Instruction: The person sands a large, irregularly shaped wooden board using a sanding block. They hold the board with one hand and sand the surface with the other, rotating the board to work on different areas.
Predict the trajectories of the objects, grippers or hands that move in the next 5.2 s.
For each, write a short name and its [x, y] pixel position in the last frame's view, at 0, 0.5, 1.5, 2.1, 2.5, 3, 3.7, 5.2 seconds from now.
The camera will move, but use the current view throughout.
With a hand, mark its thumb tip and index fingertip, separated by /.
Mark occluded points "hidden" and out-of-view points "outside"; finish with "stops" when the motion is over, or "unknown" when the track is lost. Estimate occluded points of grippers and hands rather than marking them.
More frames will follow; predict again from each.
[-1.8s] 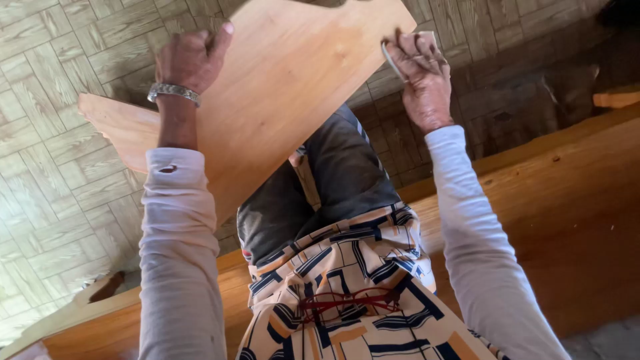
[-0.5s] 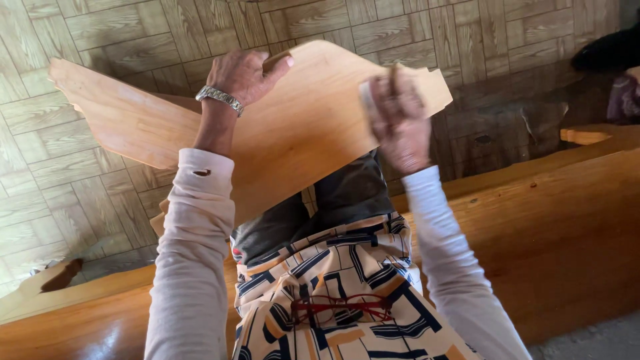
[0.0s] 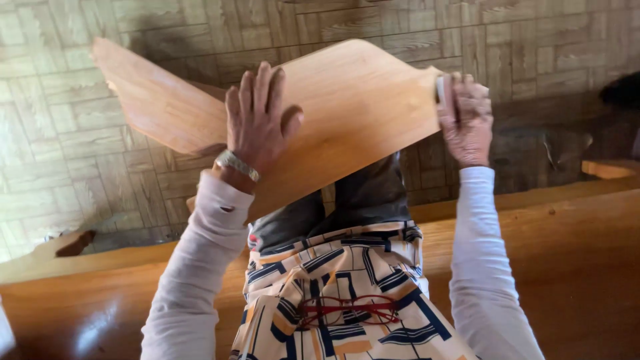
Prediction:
shaped wooden board: [330, 115] [343, 114] [306, 134] [327, 133] [341, 121] [353, 118] [337, 129] [337, 127]
sanding block: [452, 98] [278, 139] [329, 60] [415, 78] [265, 113] [292, 88] [392, 116] [259, 174]
left hand: [301, 114]/[280, 75] [253, 204]/[216, 176] [201, 195]/[202, 179] [200, 199]/[208, 178] [202, 198]/[208, 178] [203, 199]/[208, 178] [203, 197]/[209, 178] [177, 207]/[209, 174]
right hand: [435, 103]/[446, 97] [270, 164]/[261, 129] [314, 76]/[315, 47] [394, 85]/[414, 55] [250, 149]/[256, 99] [266, 111]/[285, 66] [362, 127]/[387, 97] [248, 222]/[249, 161]

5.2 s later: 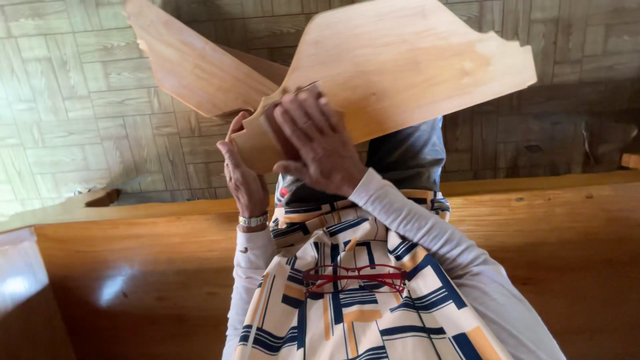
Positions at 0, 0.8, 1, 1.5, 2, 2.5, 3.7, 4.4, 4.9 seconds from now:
shaped wooden board: [380, 72] [363, 80] [358, 82] [362, 76] [374, 73] [376, 85] [385, 71] [393, 72] [375, 72]
sanding block: [295, 118] [254, 149] [316, 88] [296, 161] [277, 161] [455, 59] [291, 74] [332, 83] [387, 88]
left hand: [214, 142]/[245, 115] [186, 160]/[237, 113] [188, 167]/[237, 116] [188, 172]/[241, 122] [208, 161]/[238, 119] [241, 137]/[253, 114] [220, 141]/[234, 120] [248, 147]/[248, 127] [320, 110]/[298, 77]
right hand: [281, 166]/[285, 105] [254, 190]/[234, 145] [295, 126]/[293, 83] [286, 200]/[266, 165] [274, 196]/[257, 161] [437, 62]/[453, 39] [276, 115]/[270, 73] [321, 118]/[313, 90] [368, 110]/[388, 74]

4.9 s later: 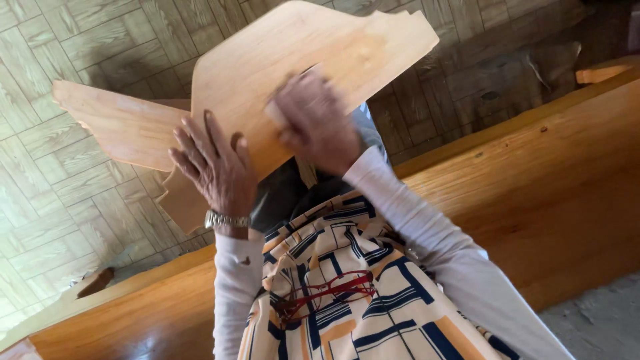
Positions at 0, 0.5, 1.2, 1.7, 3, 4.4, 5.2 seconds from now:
shaped wooden board: [280, 85] [286, 87] [288, 86] [287, 82] [280, 89] [256, 109] [255, 111]
sanding block: [296, 96] [411, 29] [393, 56] [376, 81] [202, 160] [293, 29] [411, 29]
left hand: [241, 138]/[206, 115] [245, 106]/[206, 81] [242, 106]/[205, 79] [242, 108]/[207, 80] [158, 198]/[142, 183] [136, 203]/[172, 173] [126, 206]/[165, 173]
right hand: [287, 123]/[291, 83] [383, 42]/[408, 9] [366, 80]/[373, 40] [375, 112]/[364, 70] [209, 179]/[182, 159] [287, 50]/[283, 16] [399, 41]/[414, 14]

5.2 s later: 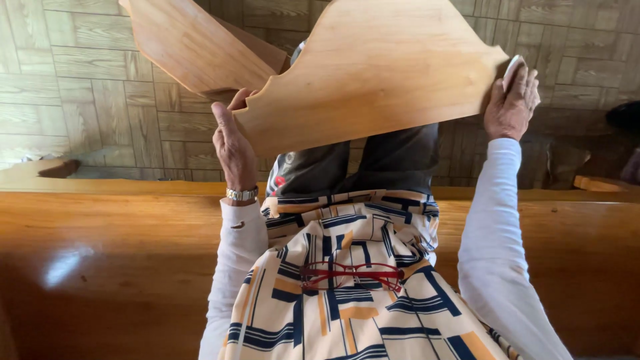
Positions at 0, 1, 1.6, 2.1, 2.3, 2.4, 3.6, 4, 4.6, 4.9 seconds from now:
shaped wooden board: [380, 75] [382, 72] [378, 63] [390, 77] [378, 71] [375, 74] [382, 73] [382, 73] [411, 75] [438, 74]
sanding block: [514, 74] [488, 73] [284, 133] [263, 158] [388, 108] [477, 79] [358, 108] [510, 89] [453, 60] [489, 69]
left hand: [214, 105]/[253, 92] [207, 102]/[249, 86] [171, 132]/[232, 91] [181, 127]/[248, 92] [249, 120]/[229, 89] [274, 113]/[226, 81] [337, 11]/[310, 27] outside/[313, 20] outside outside/[391, 9]
right hand: [498, 79]/[523, 62] [475, 76]/[497, 53] [282, 165]/[267, 134] [257, 188]/[243, 160] [390, 136]/[364, 114] [469, 89]/[468, 64] [356, 126]/[355, 99] [494, 98]/[512, 73] [438, 92]/[463, 47] [468, 81]/[503, 58]

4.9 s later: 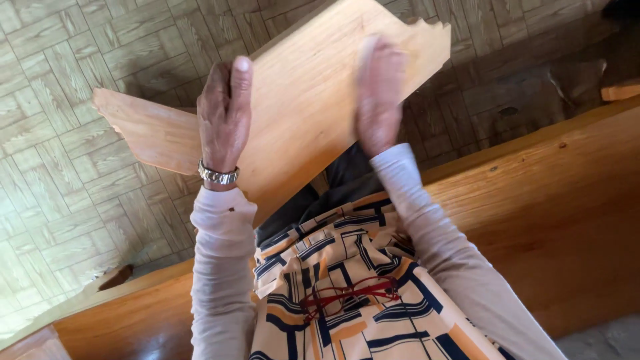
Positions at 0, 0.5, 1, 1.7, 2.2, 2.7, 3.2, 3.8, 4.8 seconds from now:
shaped wooden board: [310, 100] [319, 110] [302, 121] [279, 110] [290, 94] [286, 124] [284, 131] [275, 123] [289, 121]
sanding block: [374, 64] [411, 37] [335, 59] [375, 31] [268, 121] [355, 41] [358, 16] [403, 15] [227, 156]
left hand: [242, 63]/[246, 70] [260, 94]/[239, 88] [230, 118]/[228, 113] [188, 109]/[182, 103] [202, 108]/[193, 106] [232, 103]/[214, 79] [218, 101]/[217, 86] [203, 109]/[208, 95] [188, 123]/[220, 112]
right hand: [362, 83]/[380, 50] [398, 60]/[414, 33] [335, 102]/[330, 57] [345, 59]/[347, 43] [284, 119]/[267, 111] [356, 61]/[359, 27] [354, 38]/[354, 8] [392, 31]/[402, 5] [238, 170]/[215, 161]

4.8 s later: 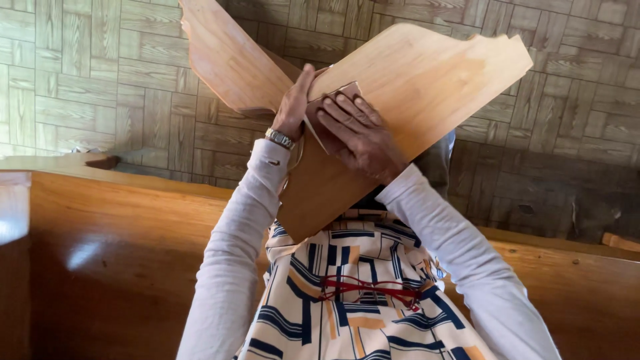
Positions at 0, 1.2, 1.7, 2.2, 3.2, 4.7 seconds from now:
shaped wooden board: [395, 115] [376, 129] [391, 114] [373, 120] [380, 117] hidden
sanding block: [335, 115] [358, 64] [335, 165] [429, 97] [473, 100] [389, 138]
left hand: [311, 65]/[335, 72] [279, 55]/[345, 74] [323, 68]/[336, 69] [344, 65]/[336, 63] [344, 65]/[337, 71] unknown
right hand: [335, 132]/[322, 112] [366, 85]/[342, 63] [347, 170]/[313, 161] [419, 119]/[409, 101] [480, 106]/[492, 106] [391, 162]/[374, 139]

